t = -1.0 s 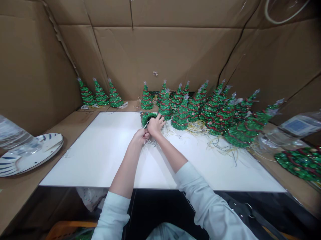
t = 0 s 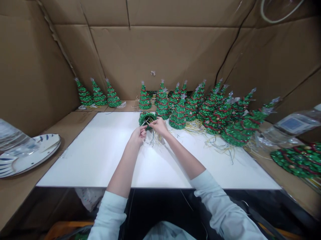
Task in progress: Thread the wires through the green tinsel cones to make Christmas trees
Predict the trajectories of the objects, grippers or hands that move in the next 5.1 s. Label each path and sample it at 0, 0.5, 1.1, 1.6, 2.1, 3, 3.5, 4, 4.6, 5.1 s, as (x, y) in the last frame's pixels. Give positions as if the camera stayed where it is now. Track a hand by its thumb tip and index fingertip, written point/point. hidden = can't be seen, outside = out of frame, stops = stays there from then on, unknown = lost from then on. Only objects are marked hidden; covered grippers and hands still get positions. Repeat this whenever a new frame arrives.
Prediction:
left hand: (146, 127)/(145, 126) (145, 126)/(147, 124) (145, 126)/(143, 127) (146, 127)/(144, 126) (147, 127)/(147, 126) (150, 128)/(149, 129) (152, 130)/(149, 130) (149, 130)/(147, 130) (150, 130)/(149, 130) (150, 129)/(151, 128)
right hand: (150, 124)/(149, 125) (150, 124)/(149, 126) (155, 129)/(153, 129) (160, 129)/(155, 127) (160, 127)/(157, 126) (153, 130)/(153, 130) (153, 131)/(152, 131) (157, 131)/(155, 130) (159, 129)/(158, 127) (158, 138)/(156, 128)

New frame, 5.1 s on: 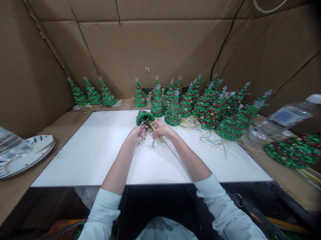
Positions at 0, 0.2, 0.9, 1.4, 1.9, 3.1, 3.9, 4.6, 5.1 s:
right hand: (152, 135)/(151, 126) (151, 131)/(153, 123) (153, 130)/(155, 129) (155, 127)/(156, 129) (155, 127)/(154, 127) (154, 126)/(155, 127) (152, 129)/(152, 127) (151, 127)/(148, 121) (149, 122)/(147, 123)

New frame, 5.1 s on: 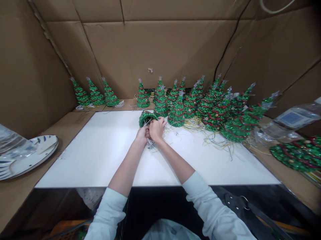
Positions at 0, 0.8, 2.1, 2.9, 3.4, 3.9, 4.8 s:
left hand: (151, 127)/(146, 129) (152, 125)/(149, 125) (148, 124)/(146, 127) (152, 127)/(150, 127) (154, 128)/(152, 127) (153, 128)/(152, 126) (150, 126)/(150, 128)
right hand: (153, 123)/(151, 124) (152, 125)/(152, 126) (157, 125)/(156, 125) (155, 128)/(154, 129) (155, 129)/(154, 132) (155, 126)/(158, 130) (161, 127)/(156, 123)

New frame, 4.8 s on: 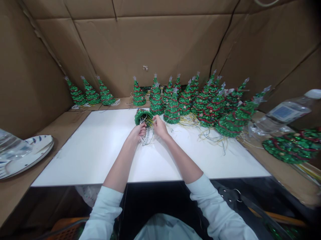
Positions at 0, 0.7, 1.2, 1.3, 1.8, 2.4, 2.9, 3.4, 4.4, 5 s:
right hand: (156, 124)/(152, 120) (151, 126)/(147, 121) (148, 120)/(147, 123) (148, 121)/(147, 122) (148, 121)/(146, 122) (145, 120)/(145, 124) (148, 117)/(146, 125) (149, 127)/(146, 123) (154, 127)/(148, 122) (154, 126)/(149, 121)

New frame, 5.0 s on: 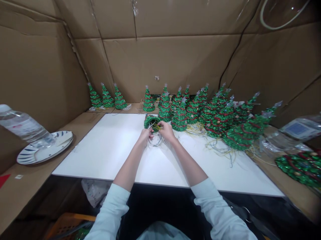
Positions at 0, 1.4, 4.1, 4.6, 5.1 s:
left hand: (153, 127)/(153, 131) (152, 128)/(153, 129) (155, 129)/(151, 132) (155, 130)/(156, 131) (158, 130)/(159, 131)
right hand: (161, 131)/(157, 126) (159, 132)/(165, 128) (153, 123)/(154, 130) (154, 126)/(154, 131) (156, 133)/(154, 134)

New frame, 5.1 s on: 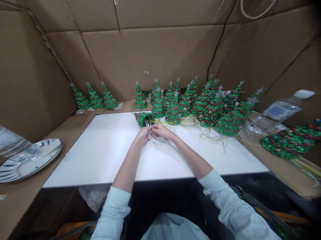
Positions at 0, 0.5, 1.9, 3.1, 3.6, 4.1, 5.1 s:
left hand: (153, 127)/(155, 127) (151, 126)/(153, 127) (151, 127)/(151, 128) (148, 125)/(149, 127) (145, 125)/(146, 125) stops
right hand: (152, 129)/(149, 131) (158, 141)/(159, 139) (168, 114)/(167, 115) (152, 139)/(155, 138) (155, 130)/(154, 132) (158, 127)/(158, 130) (150, 138)/(152, 141)

